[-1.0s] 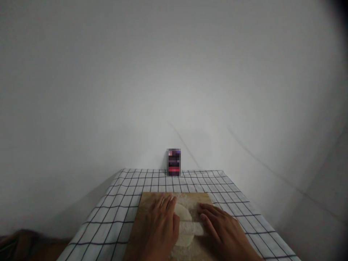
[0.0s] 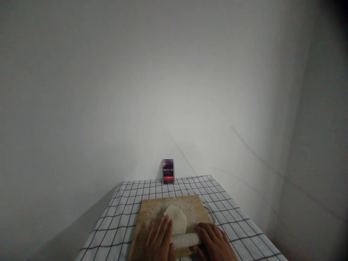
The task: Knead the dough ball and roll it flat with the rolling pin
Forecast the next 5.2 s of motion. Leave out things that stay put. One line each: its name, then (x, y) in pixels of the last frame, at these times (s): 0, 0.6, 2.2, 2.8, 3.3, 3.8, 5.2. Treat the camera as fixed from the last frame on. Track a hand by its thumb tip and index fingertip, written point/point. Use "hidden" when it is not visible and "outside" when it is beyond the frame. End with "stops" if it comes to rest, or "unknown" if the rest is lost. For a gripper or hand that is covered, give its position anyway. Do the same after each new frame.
floured wooden rolling pin: (181, 241) (177, 222) (181, 234) (181, 236) (180, 235) (175, 218) (179, 239)
left hand: (170, 243)/(174, 221) (166, 225)/(171, 213) (174, 235)/(173, 216) (176, 254)/(175, 229) (169, 225)/(172, 218) (159, 211)/(165, 206) (168, 239)/(171, 218)
right hand: (195, 248)/(194, 231) (185, 224)/(195, 221) (196, 230)/(191, 221) (192, 245)/(192, 229) (191, 233)/(195, 224) (183, 199)/(190, 213) (195, 243)/(190, 225)

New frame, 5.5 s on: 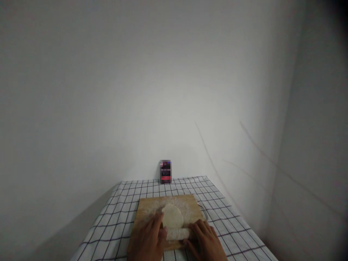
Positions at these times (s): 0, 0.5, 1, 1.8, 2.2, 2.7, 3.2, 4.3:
floured wooden rolling pin: (173, 234) (172, 243) (171, 243) (171, 216) (173, 212) (177, 220) (177, 223) (173, 209)
left hand: (163, 228)/(165, 213) (175, 215)/(175, 202) (169, 210)/(170, 202) (160, 207)/(164, 202) (162, 199)/(164, 199) (167, 212)/(167, 202) (168, 213)/(167, 200) (164, 192)/(164, 194)
right hand: (188, 240)/(187, 231) (184, 249)/(189, 235) (185, 250)/(189, 235) (182, 201)/(185, 207) (182, 194)/(182, 199) (187, 208)/(182, 207) (188, 210)/(183, 209) (180, 190)/(181, 194)

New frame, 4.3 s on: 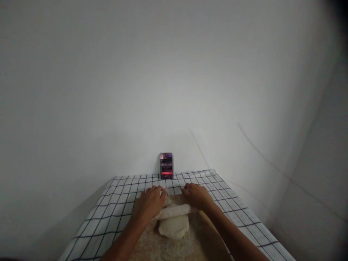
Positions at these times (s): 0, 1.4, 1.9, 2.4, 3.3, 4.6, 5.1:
floured wooden rolling pin: (175, 211) (180, 235) (174, 211) (173, 215) (178, 237) (178, 229) (177, 240)
left hand: (164, 191)/(164, 193) (168, 223)/(169, 209) (168, 188)/(162, 199) (163, 195)/(164, 195) (165, 225)/(168, 207) (162, 219)/(165, 205) (161, 233)/(165, 215)
right hand: (184, 189)/(185, 192) (192, 219)/(190, 219) (183, 184)/(188, 192) (186, 191)/(188, 195) (196, 225)/(193, 225) (192, 209)/(189, 210) (196, 233)/(197, 238)

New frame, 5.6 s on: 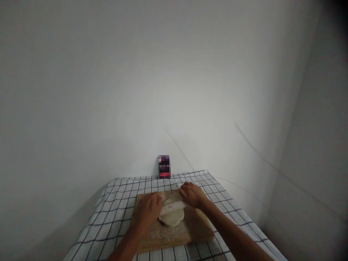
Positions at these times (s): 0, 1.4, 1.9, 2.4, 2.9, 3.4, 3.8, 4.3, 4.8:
floured wooden rolling pin: (171, 207) (170, 206) (172, 219) (173, 228) (170, 209) (171, 199) (172, 201) (172, 214) (174, 209)
left hand: (158, 198)/(160, 199) (157, 194)/(159, 197) (157, 218)/(163, 208) (159, 233)/(163, 215) (158, 206)/(160, 198) (160, 190)/(161, 186) (159, 198)/(160, 193) (159, 223)/(164, 203) (163, 206)/(166, 199)

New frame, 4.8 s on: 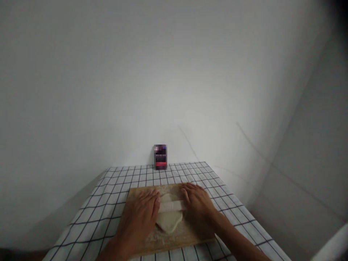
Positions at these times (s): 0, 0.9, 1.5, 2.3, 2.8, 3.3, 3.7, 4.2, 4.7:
floured wooden rolling pin: (170, 206) (172, 221) (170, 199) (171, 221) (169, 205) (169, 194) (171, 200) (171, 221) (169, 196)
left hand: (158, 204)/(162, 195) (159, 228)/(167, 207) (160, 189)/(161, 187) (160, 222)/(165, 203) (157, 197)/(163, 190) (157, 186)/(161, 185) (159, 191)/(162, 185) (158, 225)/(162, 202) (159, 185)/(160, 183)
right hand: (183, 190)/(179, 191) (187, 216)/(180, 205) (178, 182)/(178, 187) (187, 216)/(181, 209) (181, 190)/(183, 197) (178, 179)/(180, 183) (182, 187)/(182, 187) (183, 221)/(180, 204) (179, 180)/(180, 187)

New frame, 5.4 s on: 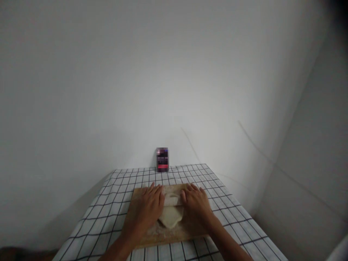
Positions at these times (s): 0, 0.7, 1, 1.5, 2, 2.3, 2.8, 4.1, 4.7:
floured wooden rolling pin: (172, 201) (172, 213) (173, 198) (173, 208) (172, 222) (169, 217) (180, 210) (199, 170) (166, 205)
flattened white dough: (171, 212) (171, 211) (171, 210) (173, 211) (170, 210) (170, 210) (170, 210) (165, 203) (164, 209)
left hand: (161, 196)/(164, 188) (162, 216)/(167, 199) (163, 191)/(166, 186) (165, 209)/(167, 194) (169, 247)/(170, 221) (135, 233)/(135, 211) (135, 257)/(135, 223) (162, 185)/(163, 193) (155, 179)/(160, 183)
right hand: (183, 191)/(182, 193) (185, 207)/(182, 198) (182, 184)/(182, 189) (187, 200)/(184, 200) (184, 229)/(185, 214) (186, 225)/(190, 220) (196, 230)/(194, 230) (194, 182)/(194, 185) (176, 194)/(188, 206)

